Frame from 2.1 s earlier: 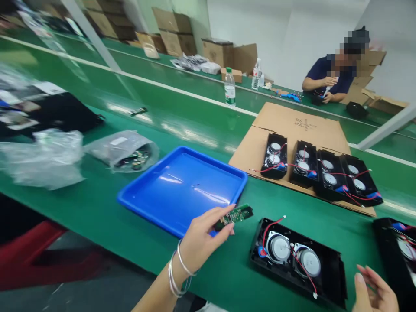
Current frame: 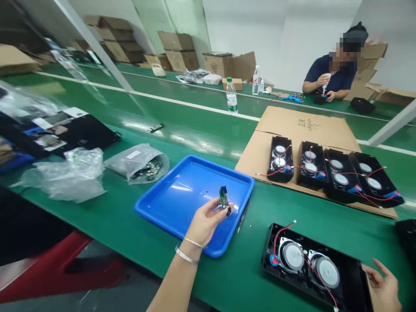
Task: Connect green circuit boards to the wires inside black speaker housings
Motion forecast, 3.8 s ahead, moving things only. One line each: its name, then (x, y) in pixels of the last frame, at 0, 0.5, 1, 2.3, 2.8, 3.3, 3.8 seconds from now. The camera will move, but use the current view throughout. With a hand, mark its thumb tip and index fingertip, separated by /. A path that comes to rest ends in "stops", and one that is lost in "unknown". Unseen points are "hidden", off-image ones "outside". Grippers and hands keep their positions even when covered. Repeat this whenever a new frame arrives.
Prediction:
green circuit board: (224, 199) (222, 192) (223, 194) (224, 196) (215, 196) (215, 204) hidden
left hand: (231, 211)/(227, 200) (227, 199)/(224, 193) (227, 201)/(223, 196) (223, 203)/(222, 197) (216, 203)/(214, 198) (203, 202)/(211, 205) unknown

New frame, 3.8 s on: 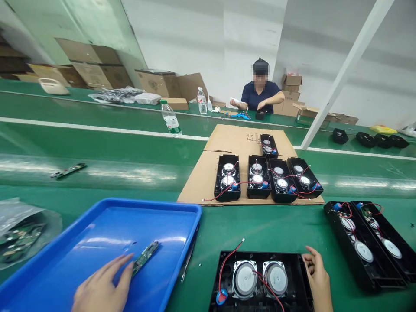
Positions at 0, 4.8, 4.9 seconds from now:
green circuit board: hidden (155, 261) (167, 273)
right hand: (301, 256)/(305, 249) (300, 256)/(301, 254) (247, 294)/(245, 292)

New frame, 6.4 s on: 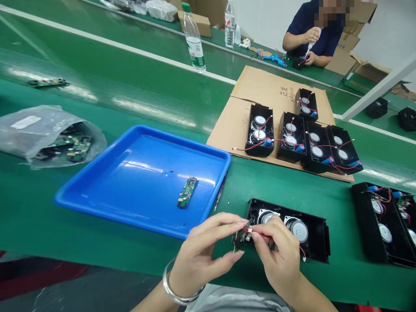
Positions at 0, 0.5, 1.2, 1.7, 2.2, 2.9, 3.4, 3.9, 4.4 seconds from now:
green circuit board: (242, 236) (244, 237) (246, 240) (226, 242) (271, 237) (274, 229) (274, 239) (268, 239) (277, 232)
left hand: (237, 247)/(249, 227) (241, 246)/(253, 227) (246, 256)/(256, 229) (227, 255)/(232, 229) (277, 243)/(281, 229) (274, 236)/(284, 219) (271, 239)/(285, 235) (271, 243)/(270, 235) (278, 235)/(282, 225)
right hand: (257, 230)/(250, 237) (257, 230)/(252, 237) (256, 235)/(250, 242) (317, 239)/(299, 235) (298, 243)/(289, 248) (283, 236)/(278, 240) (282, 235)/(276, 235) (285, 221)/(279, 224) (290, 236)/(282, 239)

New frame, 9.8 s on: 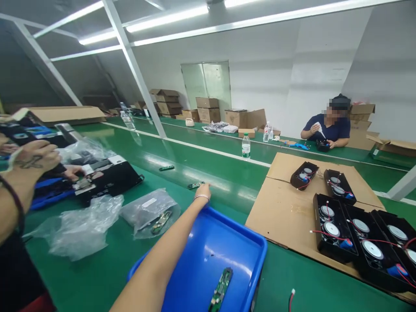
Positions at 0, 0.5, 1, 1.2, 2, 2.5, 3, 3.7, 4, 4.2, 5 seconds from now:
green circuit board: (196, 185) (215, 218) (253, 282) outside outside outside outside outside outside outside outside

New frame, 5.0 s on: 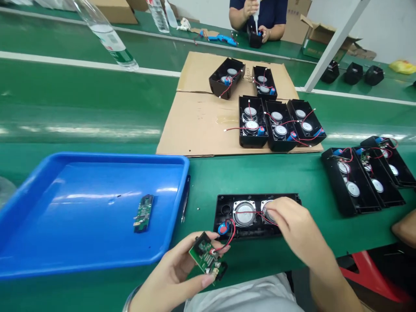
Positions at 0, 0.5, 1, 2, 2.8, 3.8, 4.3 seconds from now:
green circuit board: (208, 257) (240, 239) (243, 225) (245, 230) (236, 237) (242, 221) (243, 222)
left hand: (218, 272)/(215, 236) (244, 244)/(243, 230) (244, 232)/(246, 214) (243, 235)/(255, 220) (237, 241)/(241, 229) (243, 226)/(245, 212) (243, 228)/(248, 212)
right hand: (271, 212)/(259, 215) (279, 221)/(270, 232) (257, 224)/(253, 229) (254, 226)/(250, 223) (246, 213)/(241, 218) (260, 229)/(252, 234) (258, 223)/(252, 229)

